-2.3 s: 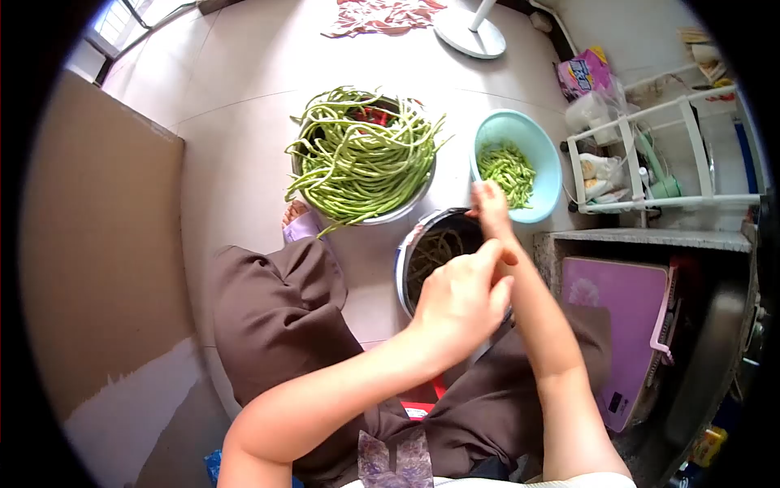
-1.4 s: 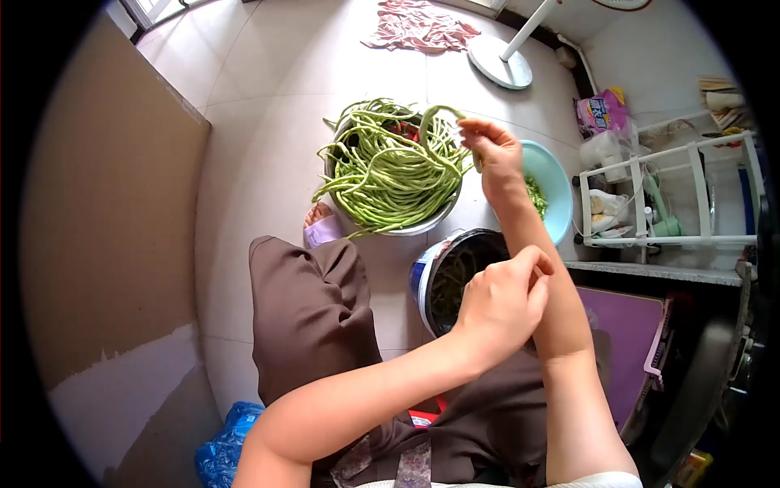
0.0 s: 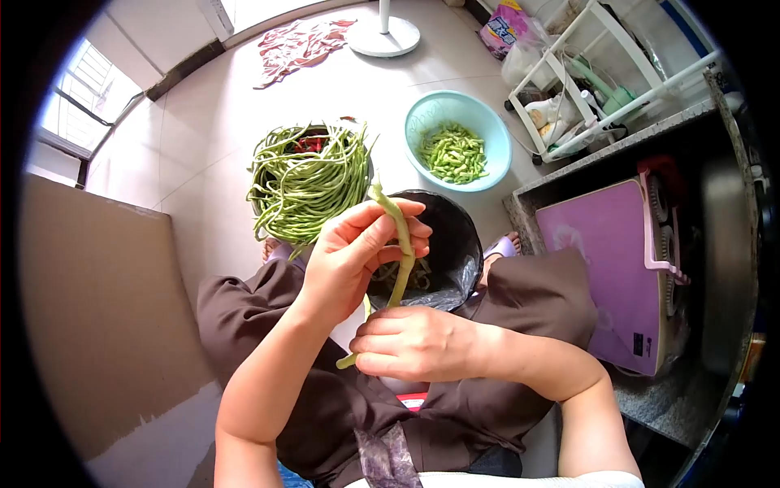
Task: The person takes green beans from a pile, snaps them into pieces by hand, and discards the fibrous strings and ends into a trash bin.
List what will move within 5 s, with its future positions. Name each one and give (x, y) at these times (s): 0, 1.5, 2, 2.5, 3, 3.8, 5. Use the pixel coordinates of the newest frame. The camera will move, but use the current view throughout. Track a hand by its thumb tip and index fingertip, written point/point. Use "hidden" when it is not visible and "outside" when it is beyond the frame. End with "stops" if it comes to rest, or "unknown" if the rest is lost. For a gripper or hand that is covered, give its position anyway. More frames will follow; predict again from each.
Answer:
long green bean: (403, 259) (393, 248) (363, 250) (347, 242) (339, 242) (385, 255) (399, 287)
left hand: (388, 217)/(417, 206) (385, 238)/(389, 221) (314, 193)/(332, 177) (266, 177)/(287, 161) (346, 201)/(361, 192) (399, 261)/(398, 242) (400, 232)/(416, 223)
right hand: (380, 365)/(373, 359) (414, 239)/(407, 226) (427, 243)/(424, 236) (450, 257)/(451, 251) (438, 241)/(444, 234) (424, 251)/(423, 241) (426, 228)/(435, 214)

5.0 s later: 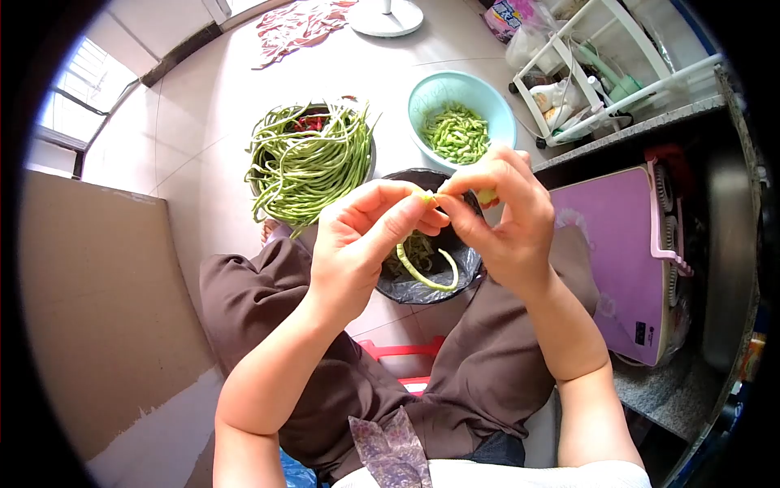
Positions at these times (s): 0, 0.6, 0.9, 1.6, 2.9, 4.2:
long green bean: (412, 266) (378, 211) (370, 195) (365, 238) (341, 251) (379, 250)
left hand: (415, 206)/(430, 197) (314, 152)/(344, 149) (271, 141)/(309, 140) (334, 151)/(376, 155) (438, 222)/(438, 212) (374, 179)/(395, 180)
right hand: (441, 203)/(452, 188) (428, 259)/(426, 258) (438, 249)/(443, 252) (461, 229)/(447, 211) (453, 218)/(460, 208) (421, 234)/(431, 230)

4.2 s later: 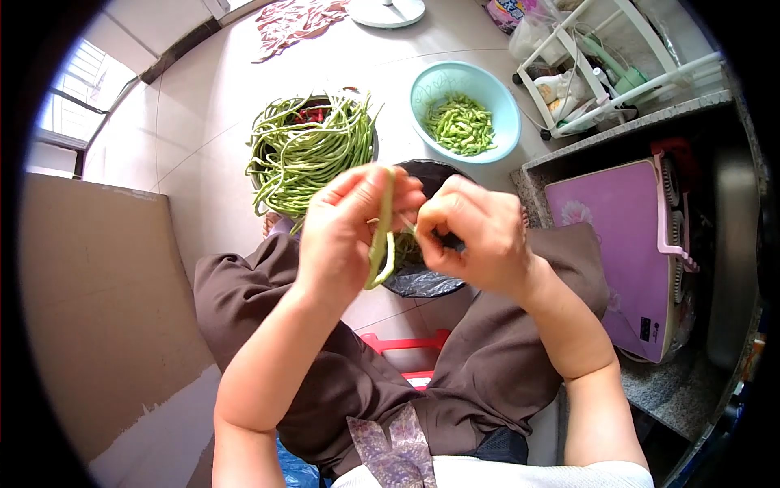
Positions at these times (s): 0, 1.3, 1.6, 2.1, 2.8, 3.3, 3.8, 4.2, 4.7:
long green bean: (380, 244) (405, 221) (413, 234) (429, 217) (428, 241) (366, 165) (402, 230) (436, 217) (383, 157)
handful of snapped bean pieces: hidden hidden (499, 179) (495, 214) (485, 185) (472, 210) (486, 198) (520, 175) (478, 218)
left hand: (374, 170)/(396, 171) (424, 227)/(426, 206) (439, 221)/(432, 199) (418, 199)/(428, 177) (376, 162)/(386, 143) (313, 135)/(338, 117) (412, 187)/(417, 174) (434, 218)/(445, 213) (424, 224)/(425, 215)
right hand: (423, 226)/(434, 222) (449, 216)/(460, 215) (468, 186)/(465, 190) (471, 178)/(452, 184) (448, 187)/(439, 190) (453, 220)/(456, 218) (450, 208)/(451, 198) (486, 173)/(480, 178) (458, 225)/(460, 213)

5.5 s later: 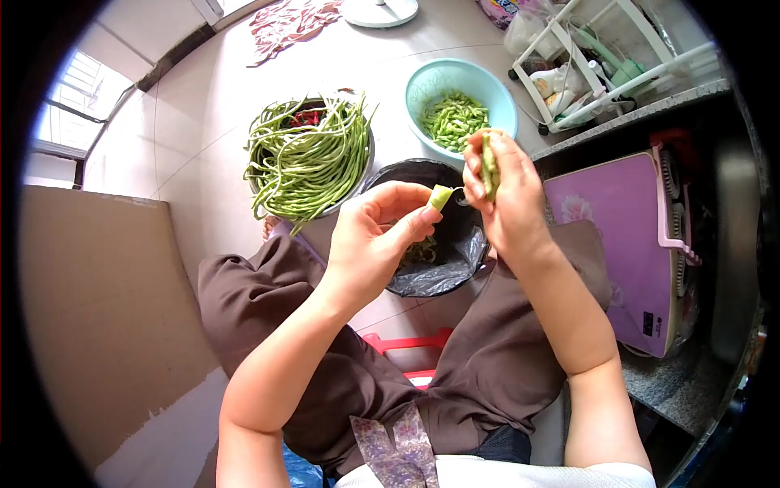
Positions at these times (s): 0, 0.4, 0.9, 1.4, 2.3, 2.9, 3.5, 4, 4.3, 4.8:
long green bean: (435, 203) (417, 223) (389, 210) (371, 209) (418, 208) (420, 237) (422, 213) (411, 232) (388, 217) (330, 233)
handful of snapped bean pieces: (489, 167) (477, 179) (448, 218) (451, 231) (469, 209) (498, 150) (481, 217) (464, 213) (464, 212) (478, 213)
left hand: (434, 211)/(433, 198) (420, 197)/(434, 184) (372, 163)/(391, 159) (350, 153)/(373, 151) (426, 209)/(426, 200) (422, 194)/(429, 184) (421, 193)/(428, 172) (406, 195)/(413, 176) (347, 162)/(373, 143) (285, 145)/(311, 125)
right hand: (499, 135)/(473, 141) (442, 181)/(439, 173) (417, 227)/(420, 217) (435, 240)/(442, 231) (441, 209)/(448, 194) (517, 121)/(494, 120) (446, 181)/(434, 184) (424, 193)/(418, 197) (423, 202)/(420, 208) (440, 202)/(438, 207)

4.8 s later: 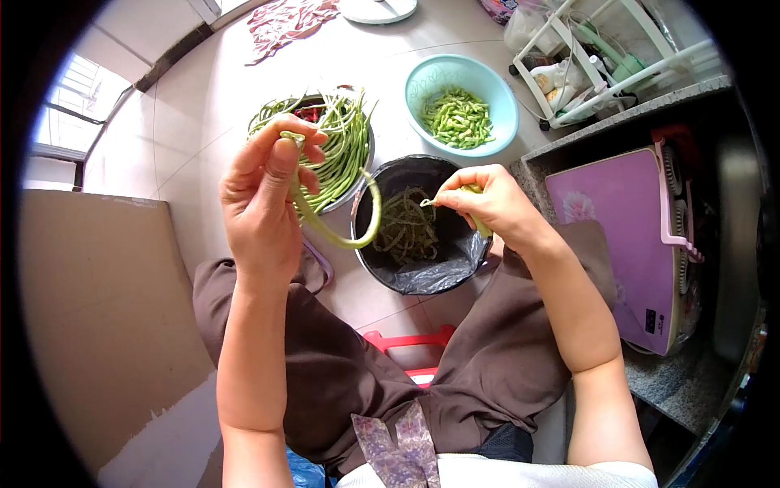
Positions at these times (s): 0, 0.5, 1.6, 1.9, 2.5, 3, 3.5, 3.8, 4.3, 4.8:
long green bean: (327, 232) (333, 240) (354, 160) (327, 154) (297, 251) (418, 194) (394, 230) (408, 230) (381, 203) (334, 179)
handful of snapped bean pieces: (479, 210) (456, 212) (469, 205) (443, 226) (453, 189) (513, 150) (473, 198) (463, 195) (452, 230) (460, 224)
left hand: (279, 143)/(306, 122) (356, 160)/(366, 153) (400, 242)/(411, 235) (395, 222)/(397, 222) (413, 202)/(411, 196) (424, 203)/(422, 194) (422, 196)/(422, 193) (412, 189)/(423, 196) (342, 152)/(356, 147) (269, 137)/(282, 130)
right hand: (440, 199)/(438, 204) (439, 226)/(447, 222) (434, 214)/(435, 223) (421, 225)/(428, 218) (431, 186)/(436, 181) (517, 117)/(496, 114) (437, 183)/(433, 182) (432, 194)/(436, 186) (424, 230)/(426, 221) (444, 227)/(444, 220)

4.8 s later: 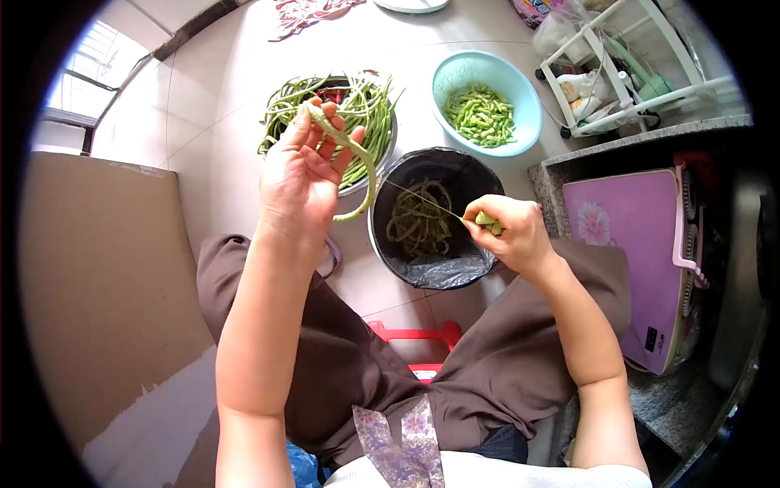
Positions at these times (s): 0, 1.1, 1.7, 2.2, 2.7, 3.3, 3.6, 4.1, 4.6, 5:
long green bean: (367, 161) (371, 146) (381, 153) (398, 173) (422, 229) (434, 180) (463, 187) (447, 221) (408, 195) (375, 187)
handful of snapped bean pieces: (489, 222) (470, 219) (509, 181) hidden hidden hidden hidden hidden hidden hidden
left hand: (302, 110)/(316, 103) (325, 101)/(343, 94) (340, 104)/(357, 101) (362, 119)/(383, 118) (431, 175)/(447, 181) (451, 185)/(454, 168) (453, 177)/(456, 161) (451, 165)/(465, 170) (397, 131)/(415, 137) (351, 109)/(370, 110)
right hand: (471, 224)/(473, 217) (461, 221)/(464, 217) (496, 155)/(500, 160) (513, 78)/(507, 85) (450, 206)/(447, 200) (473, 165)/(473, 165) (547, 119)/(530, 112) (474, 179)/(482, 172) (439, 228)/(446, 224) (459, 252)/(461, 246)

